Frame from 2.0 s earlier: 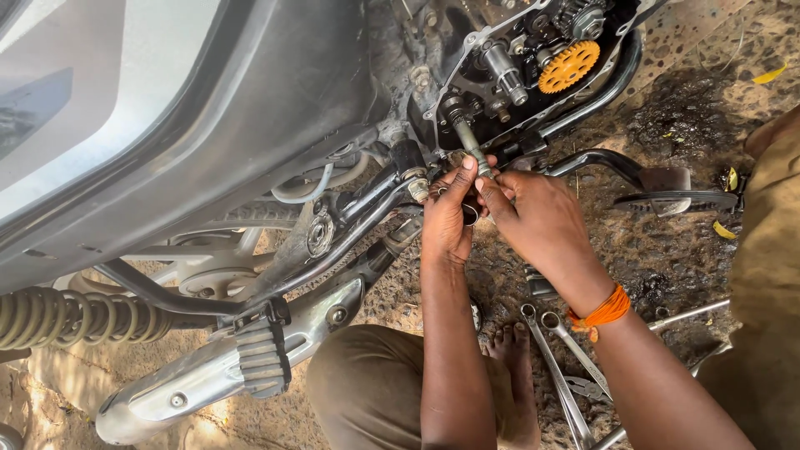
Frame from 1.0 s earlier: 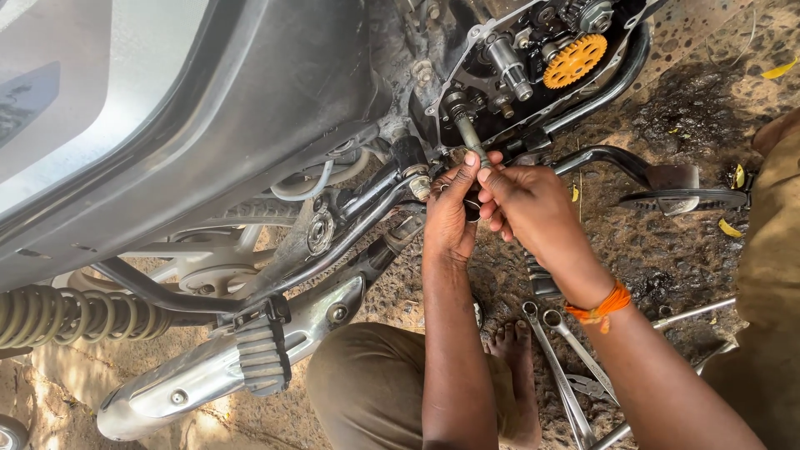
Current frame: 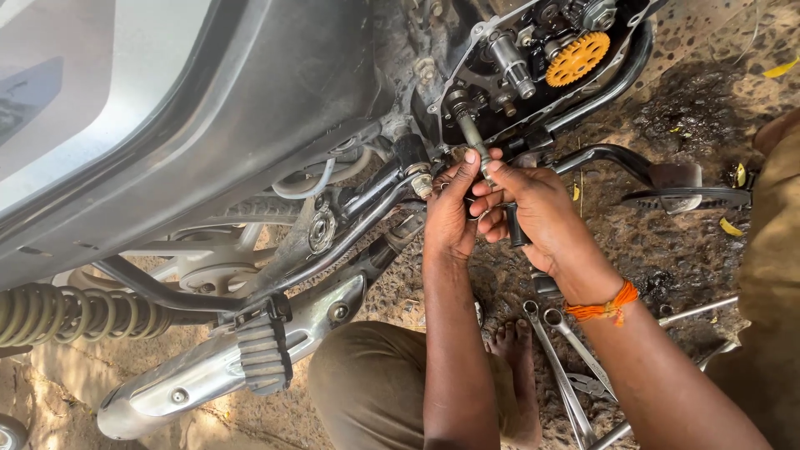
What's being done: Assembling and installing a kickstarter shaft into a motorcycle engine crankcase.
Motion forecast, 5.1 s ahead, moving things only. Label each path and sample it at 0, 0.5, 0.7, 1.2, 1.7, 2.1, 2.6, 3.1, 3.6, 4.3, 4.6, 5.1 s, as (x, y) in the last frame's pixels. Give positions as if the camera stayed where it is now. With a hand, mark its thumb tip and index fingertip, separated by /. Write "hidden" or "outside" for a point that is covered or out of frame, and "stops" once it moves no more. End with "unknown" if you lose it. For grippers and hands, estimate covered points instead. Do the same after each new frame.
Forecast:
metal coil return spring: (471, 206) (472, 201) (473, 197) (475, 195) (499, 206) (502, 194) (502, 192) (495, 167) (496, 164) (490, 155) (488, 147) (469, 135)
black cylindrical spring guide sleeve: (516, 226) (544, 206) (542, 214) hidden hidden hidden hidden hidden hidden hidden hidden hidden
left hand: (469, 152)/(496, 156) (462, 146)/(474, 125) (463, 146)/(473, 126) (446, 151)/(468, 152) (474, 199)/(491, 188) (491, 195)/(481, 181) (487, 185)/(481, 177) (484, 177)/(474, 164) (486, 172)/(486, 161) (474, 162)/(488, 158) (470, 154)/(485, 146) (458, 143)/(474, 135)
right hand: (495, 165)/(481, 191) (535, 150)/(530, 160) (526, 159)/(523, 172) (508, 198)/(499, 186) (518, 211)/(516, 194) (518, 216)/(510, 189) (519, 199)/(507, 181) (509, 200)/(515, 163) (521, 198)/(513, 156) (523, 178)/(503, 153) (529, 169)/(517, 132) (536, 173)/(531, 151)

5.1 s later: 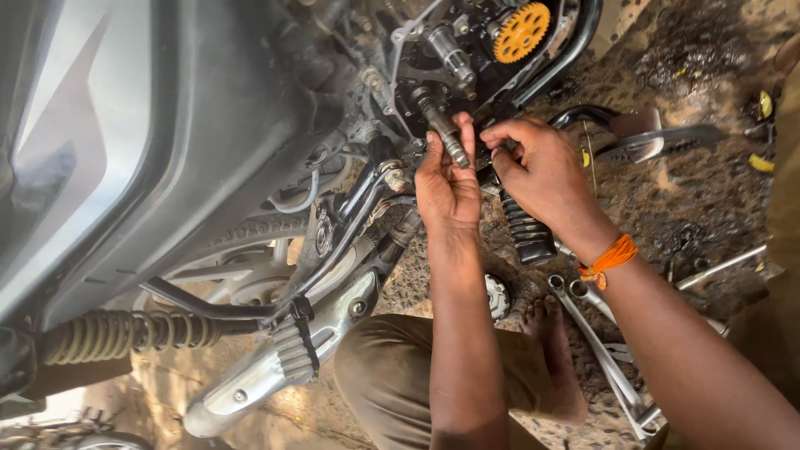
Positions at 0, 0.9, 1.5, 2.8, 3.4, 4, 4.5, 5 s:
metal coil return spring: (441, 125) (459, 120) (455, 120) (467, 110) (443, 123) (451, 122) stops
left hand: (432, 135)/(447, 124) (446, 126)/(465, 130) (447, 128)/(454, 134) (453, 142)/(467, 137) (447, 159)/(445, 148) (456, 150)/(462, 153) (465, 142)/(466, 154) (463, 140)/(471, 141)
right hand: (499, 151)/(491, 130) (526, 159)/(513, 156) (534, 154)/(529, 158) (506, 145)/(492, 113) (482, 134)/(461, 105) (490, 126)/(471, 100) (488, 126)/(468, 101) (483, 126)/(461, 101)

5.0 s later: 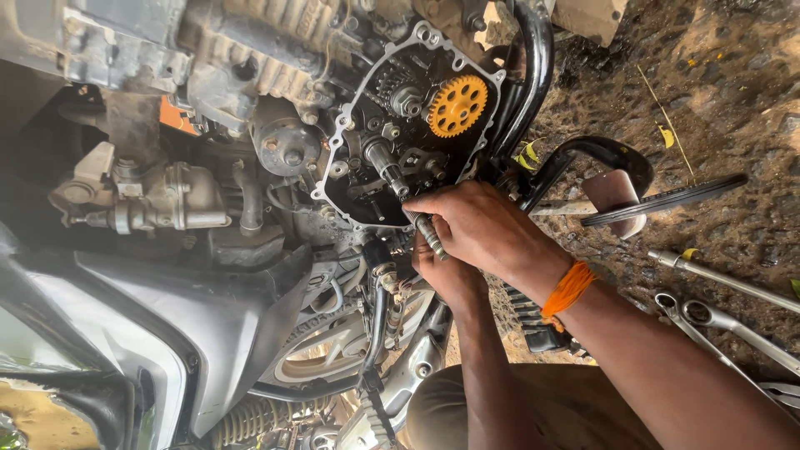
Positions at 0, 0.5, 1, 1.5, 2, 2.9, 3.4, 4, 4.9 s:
metal coil return spring: (416, 212) (422, 214) (418, 219) (423, 222) (421, 223) (430, 227) (422, 234) (433, 215) (433, 215)
left hand: (441, 219)/(450, 217) (437, 229)/(442, 218) (407, 248)/(428, 248) (460, 256)/(451, 241) (457, 259)/(452, 256) (448, 266)/(464, 266) (451, 267)/(468, 274) (438, 262)/(460, 255) (428, 251)/(455, 241)
right hand: (434, 222)/(406, 205) (441, 226)/(413, 210) (438, 231)/(416, 215) (444, 232)/(422, 210) (449, 228)/(432, 209) (418, 225)/(470, 239) (400, 235)/(436, 251) (465, 284)/(465, 273) (456, 307)/(458, 291)

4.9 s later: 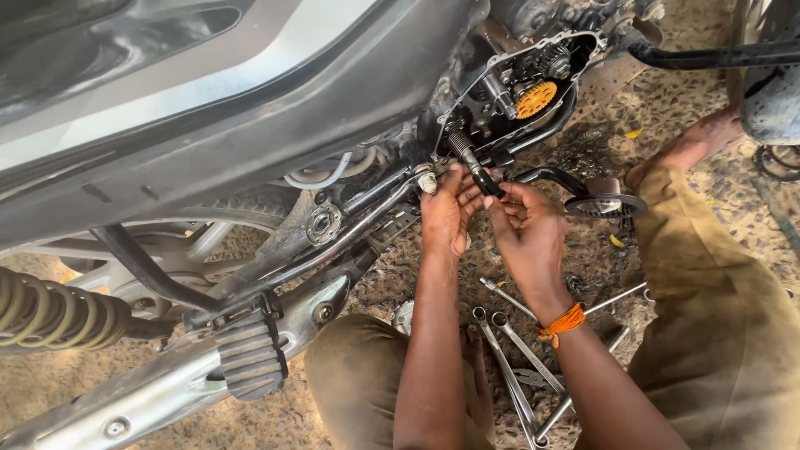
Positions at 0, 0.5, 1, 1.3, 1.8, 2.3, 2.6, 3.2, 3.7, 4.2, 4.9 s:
metal coil return spring: (459, 141) (459, 141) (466, 145) (476, 129) (480, 149) hidden hidden hidden hidden hidden hidden
black cylindrical spring guide sleeve: (486, 183) (480, 174) (480, 162) (486, 163) (495, 175) (502, 174) (496, 174) (483, 178) (485, 180) (482, 179) (485, 172)
left hand: (455, 163)/(471, 168) (457, 148)/(470, 148) (456, 148)/(477, 151) (473, 171)/(466, 164) (473, 156)/(496, 135) (466, 175)/(488, 150) (460, 161)/(484, 139) (458, 163)/(484, 138) (460, 162)/(475, 142) (454, 169)/(463, 154) (450, 161)/(470, 148)
right hand: (493, 203)/(501, 189) (492, 200)/(479, 182) (497, 198)/(486, 175) (527, 188)/(543, 164) (495, 200)/(490, 196) (507, 189)/(486, 195) (497, 191)/(488, 202) (486, 198)/(473, 210) (497, 197)/(466, 205) (502, 197)/(467, 187) (477, 185)/(482, 161)

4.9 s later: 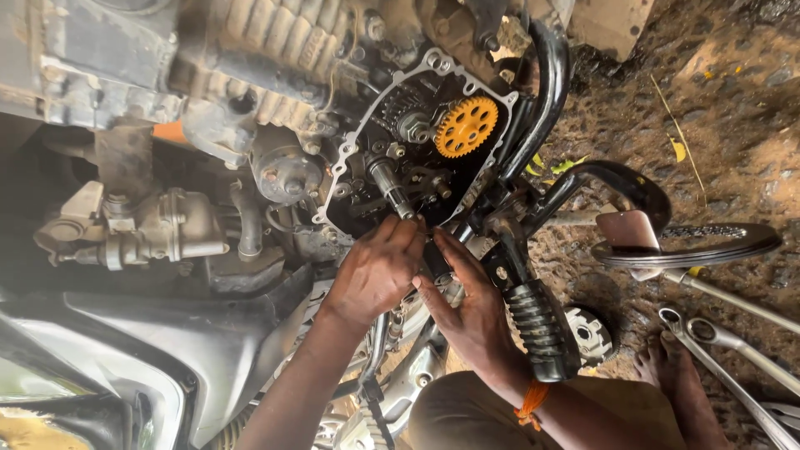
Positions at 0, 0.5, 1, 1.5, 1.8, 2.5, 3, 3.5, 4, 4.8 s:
black cylindrical spring guide sleeve: (435, 259) (431, 258) (431, 255) (430, 247) (432, 253) (437, 245) (432, 237) (431, 240) stops
left hand: (399, 258)/(420, 228) (403, 259)/(417, 231) (403, 252)/(416, 222) (406, 242)/(419, 212) (396, 252)/(418, 215) (387, 239)/(419, 230) (398, 213)/(434, 213) (399, 215)/(434, 215) (398, 218)/(434, 219) (397, 227)/(434, 222)
right hand: (420, 286)/(438, 237) (426, 288)/(439, 260) (430, 278)/(429, 263) (430, 273)/(438, 242) (425, 273)/(441, 238) (431, 269)/(448, 235) (430, 255)/(451, 244) (433, 265)/(450, 227) (442, 277)/(460, 249) (426, 265)/(437, 233)

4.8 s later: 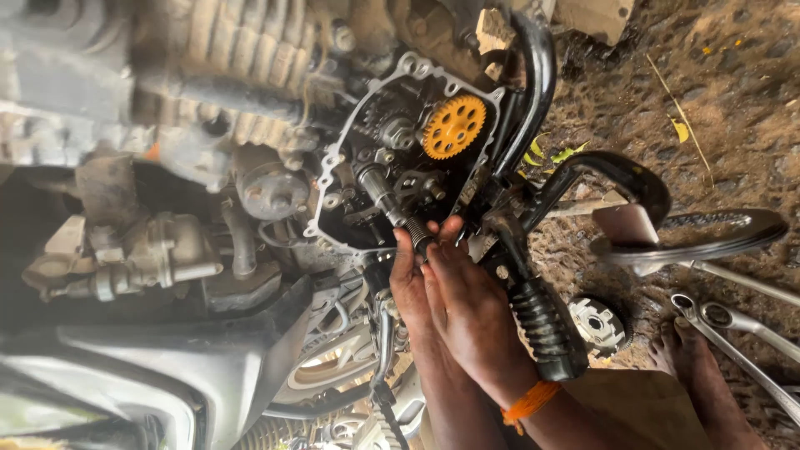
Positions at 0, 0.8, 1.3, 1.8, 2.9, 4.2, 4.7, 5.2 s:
metal coil return spring: (416, 231) (409, 221) (383, 235) hidden hidden hidden hidden hidden
grey cloth rag: hidden hidden hidden outside outside (707, 373) (688, 354) (723, 379)
left hand: (393, 237)/(429, 229) (402, 235)/(433, 224) (389, 251)/(416, 236) (398, 239)/(417, 221) (381, 212)/(420, 192) unknown
right hand: (423, 272)/(431, 240) (406, 254)/(426, 239) (379, 277)/(420, 287) (611, 438)/outside outside (702, 439)/(689, 410) (748, 353)/(756, 342) (771, 382)/(785, 367)

